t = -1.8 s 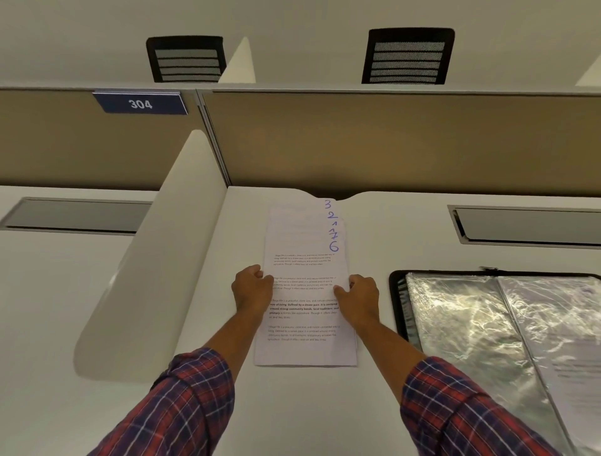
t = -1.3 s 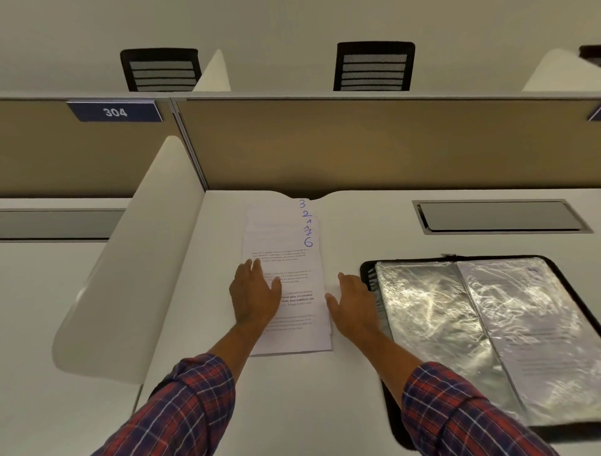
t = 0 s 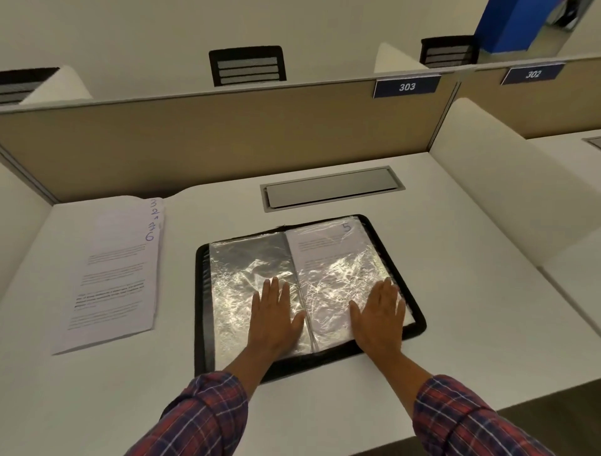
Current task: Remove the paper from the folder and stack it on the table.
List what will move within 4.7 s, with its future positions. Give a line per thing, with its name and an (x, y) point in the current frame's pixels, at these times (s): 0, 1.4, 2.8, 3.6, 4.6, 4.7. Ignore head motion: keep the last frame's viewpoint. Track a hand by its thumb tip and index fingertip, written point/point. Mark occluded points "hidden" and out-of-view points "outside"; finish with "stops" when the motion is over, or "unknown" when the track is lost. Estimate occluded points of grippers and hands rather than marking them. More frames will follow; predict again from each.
clear plastic sleeve: (347, 278) (257, 293) (261, 300) stops
left hand: (303, 310)/(284, 282) (247, 300)/(236, 282) (347, 342)/(341, 319) (348, 325)/(346, 327) (342, 321)/(343, 318) (343, 328)/(345, 323)
right hand: (354, 305)/(382, 293) (292, 322)/(312, 294) (371, 349)/(379, 320) (383, 358)/(382, 326) (352, 355)/(361, 316) (357, 364)/(365, 325)

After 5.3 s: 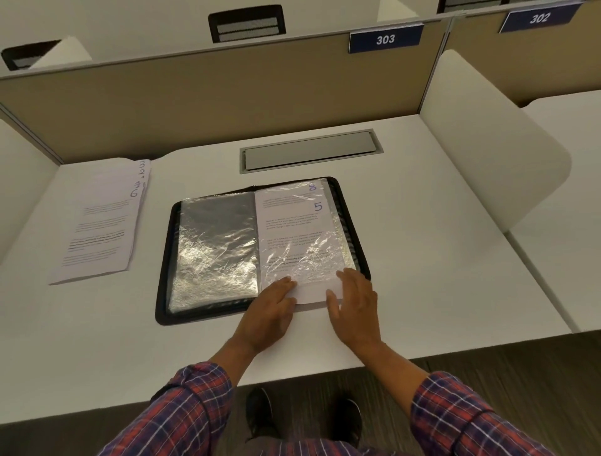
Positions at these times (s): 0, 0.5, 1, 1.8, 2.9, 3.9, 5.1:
printed sheet numbered 5: (300, 252) (308, 283) (305, 333) (293, 371) (148, 280) (102, 243) (97, 242)
left hand: (292, 306)/(292, 300) (303, 352)/(303, 345) (287, 396)/(285, 365) (241, 381)/(226, 360) (94, 277)/(99, 278) (66, 234)/(69, 237) (93, 231)/(80, 224)
right hand: (330, 294)/(339, 276) (345, 284)/(352, 282) (338, 315)/(334, 314) (329, 364)/(326, 357) (189, 257)/(184, 260) (135, 222)/(133, 226) (135, 229)/(157, 210)

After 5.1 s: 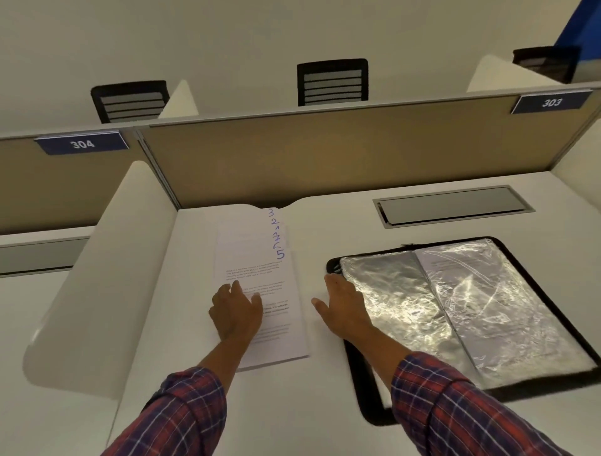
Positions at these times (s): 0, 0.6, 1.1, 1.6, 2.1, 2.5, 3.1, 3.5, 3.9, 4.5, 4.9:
clear plastic sleeve: (494, 309) (494, 309) (494, 309) (496, 306) (442, 288) (400, 317) (403, 323) (409, 324) stops
left hand: (260, 295)/(238, 285) (415, 309)/(386, 283) (475, 335)/(446, 305) (492, 345)/(464, 321) (471, 299)/(442, 292) (408, 328)/(397, 312) (373, 343)/(363, 327) (394, 349)/(393, 322) (518, 377)/(511, 362) (530, 366)/(531, 372) (531, 361)/(523, 364)
right hand: (319, 297)/(333, 273) (460, 314)/(473, 284) (532, 341)/(549, 324) (536, 340)/(526, 330) (477, 347)/(466, 320) (497, 357)/(488, 325) (505, 378)/(501, 344) (533, 391)/(518, 349) (566, 397)/(554, 364) (582, 413)/(574, 373) (571, 413)/(556, 374)

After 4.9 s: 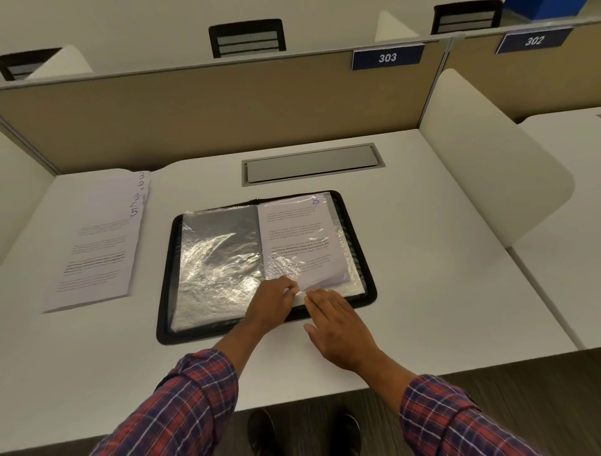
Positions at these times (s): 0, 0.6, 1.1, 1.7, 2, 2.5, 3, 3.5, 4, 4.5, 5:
printed sheet numbered 8: (302, 241) (302, 241) (301, 242) (302, 251) (307, 270) (310, 280) (317, 317) (316, 347) (323, 377) (286, 381) (220, 352)
left hand: (294, 287)/(297, 292) (292, 282)/(295, 288) (291, 283)/(292, 286) (292, 300)/(291, 290) (301, 334)/(297, 313) (301, 344)/(301, 337) (303, 391)/(304, 378) (295, 415)/(294, 390) (274, 372)/(257, 344) (238, 379)/(243, 368) (165, 362)/(172, 357)
right hand: (309, 324)/(310, 297) (300, 318)/(305, 292) (301, 315)/(304, 295) (300, 331)/(312, 296) (313, 343)/(318, 312) (352, 303)/(356, 290) (351, 297)/(360, 292) (349, 329)/(347, 330) (356, 357)/(359, 364) (318, 371)/(319, 366) (253, 329)/(255, 332)

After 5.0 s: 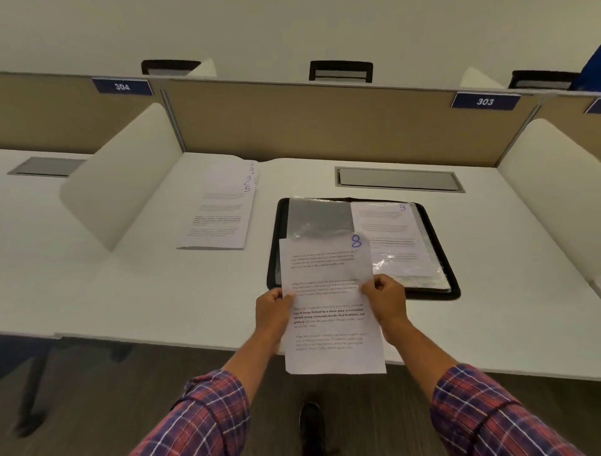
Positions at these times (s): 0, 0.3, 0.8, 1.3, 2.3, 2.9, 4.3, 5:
printed sheet numbered 8: (330, 302) (300, 277) (253, 241) (222, 223) (216, 222) stops
clear plastic sleeve: (396, 243) (396, 243) (396, 243) (396, 243) (396, 243) (396, 243) (392, 247) (321, 222)
left hand: (291, 296)/(295, 294) (262, 268)/(266, 268) (219, 233)/(219, 229) (187, 209)/(190, 214) (194, 205)/(182, 204) (249, 214)/(236, 202) (333, 262)/(325, 243) (335, 218)/(323, 215)
right hand: (364, 286)/(365, 290) (329, 258)/(330, 255) (284, 227)/(285, 225) (252, 212)/(251, 211) (248, 211)/(257, 212) (285, 218)/(299, 204) (405, 271)/(411, 265) (320, 251)/(327, 236)

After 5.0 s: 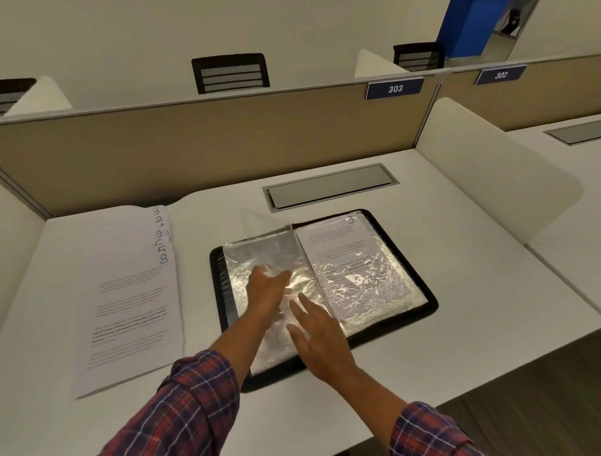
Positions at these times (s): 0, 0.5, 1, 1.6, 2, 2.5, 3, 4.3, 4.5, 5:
printed sheet numbered 9: (350, 262) (350, 262) (350, 262) (350, 262) (350, 262) (350, 262) (350, 261) (360, 287) (363, 298) (382, 339)
clear plastic sleeve: (273, 274) (277, 297) stops
left hand: (291, 270)/(274, 267) (244, 313)/(235, 299) (322, 315)/(315, 299) (369, 319)/(368, 322) (367, 312)/(367, 315) (364, 308)/(366, 310) (362, 306)/(364, 307) (384, 349)/(380, 340) (395, 365)/(391, 353) (422, 422)/(416, 405)
right hand: (290, 325)/(291, 299) (326, 330)/(335, 303) (366, 341)/(368, 311) (412, 340)/(413, 311) (404, 339)/(397, 315) (391, 334)/(383, 315) (380, 326)/(376, 309) (422, 325)/(420, 308) (427, 312)/(427, 301) (427, 313)/(430, 307)

